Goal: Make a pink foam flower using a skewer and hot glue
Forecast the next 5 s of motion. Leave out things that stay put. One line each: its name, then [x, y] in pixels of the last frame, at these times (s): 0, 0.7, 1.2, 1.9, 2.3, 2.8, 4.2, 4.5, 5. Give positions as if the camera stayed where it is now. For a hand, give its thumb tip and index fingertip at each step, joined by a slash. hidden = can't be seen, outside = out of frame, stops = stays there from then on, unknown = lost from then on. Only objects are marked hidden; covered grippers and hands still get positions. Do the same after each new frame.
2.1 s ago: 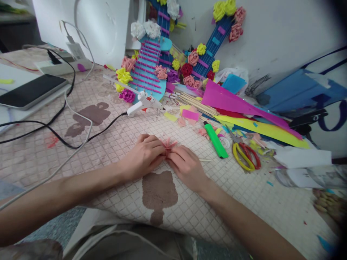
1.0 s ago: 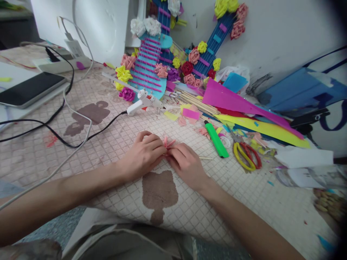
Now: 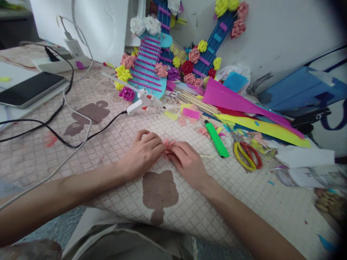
wooden skewer: [203, 156] [204, 155] [199, 150] [203, 155] [202, 158] [206, 158] [203, 148] stops
right hand: [170, 154]/[166, 152] [172, 152]/[169, 152] [167, 160]/[167, 161] [169, 153]/[169, 154] [169, 152]/[169, 155] [170, 156]/[171, 154] [178, 152]/[174, 150] [171, 156]/[167, 157] [170, 155]/[167, 156]

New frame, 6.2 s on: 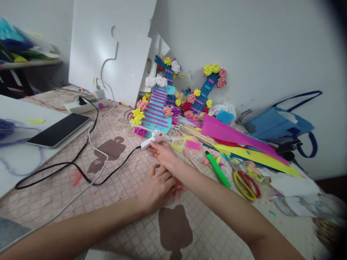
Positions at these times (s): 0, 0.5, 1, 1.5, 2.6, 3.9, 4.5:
pink foam flower: [177, 187] [175, 194] [178, 181] [178, 179] stops
white hot glue gun: [154, 139] [155, 138] [198, 129] [229, 149] [205, 181] [206, 187] [207, 187]
left hand: [178, 188]/[176, 189] [176, 186]/[174, 190] [175, 182]/[175, 186] [175, 178]/[174, 182] [174, 181]/[172, 181] [177, 183]/[175, 180] [178, 180]/[175, 180]
right hand: [151, 141]/[155, 142] [151, 138]/[152, 138] [191, 131]/[192, 130] [228, 144]/[218, 147] [201, 190]/[201, 194] [201, 195]/[196, 193] [202, 195]/[198, 196]

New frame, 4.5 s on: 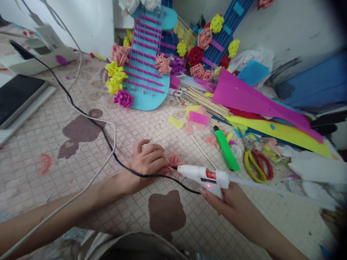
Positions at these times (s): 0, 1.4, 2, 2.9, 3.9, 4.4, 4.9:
white hot glue gun: [209, 178] [213, 179] [214, 178] [308, 97] [143, 102] [117, 137] [119, 134]
left hand: [172, 167]/[169, 166] [173, 168]/[173, 158] [175, 166]/[171, 163] stops
right hand: [201, 187]/[196, 185] [203, 189]/[205, 197] [203, 189]/[205, 195] [260, 112]/[251, 136] [137, 116]/[143, 114] [120, 153]/[123, 145] [125, 148]/[127, 141]

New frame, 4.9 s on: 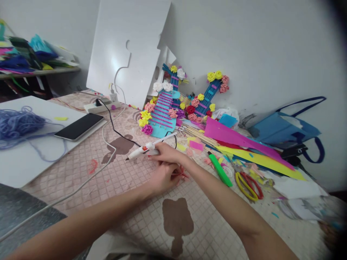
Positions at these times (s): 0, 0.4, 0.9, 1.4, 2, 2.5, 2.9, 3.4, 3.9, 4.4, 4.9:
white hot glue gun: [146, 149] [146, 152] [146, 151] [150, 151] [151, 155] [147, 150] stops
right hand: [149, 160]/[149, 155] [150, 160]/[151, 156] [152, 157]/[152, 152] [156, 156]/[157, 151] [158, 162]/[158, 159] [154, 157]/[154, 152] [155, 156]/[155, 152] [155, 157]/[156, 154] [156, 160]/[155, 151] [188, 167]/[185, 164] [186, 178]/[186, 178]

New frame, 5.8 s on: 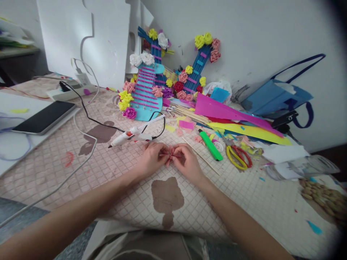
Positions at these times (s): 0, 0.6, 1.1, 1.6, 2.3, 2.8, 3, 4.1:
pink foam flower: [171, 155] [170, 155] [171, 155] [172, 154] [172, 154] [171, 154] [171, 154] [178, 153]
left hand: [166, 156]/[167, 154] [166, 156]/[168, 152] [162, 154]/[167, 149] [163, 149]/[165, 147] [164, 151]/[166, 153] [163, 151]/[165, 153] [164, 152]/[166, 154] [177, 155]/[169, 159]
right hand: [175, 158]/[175, 156] [175, 158]/[173, 154] [182, 150]/[181, 148] [182, 149]/[181, 148] [185, 145]/[180, 149] [184, 145]/[180, 149] [184, 146]/[180, 149] [191, 147]/[184, 149]

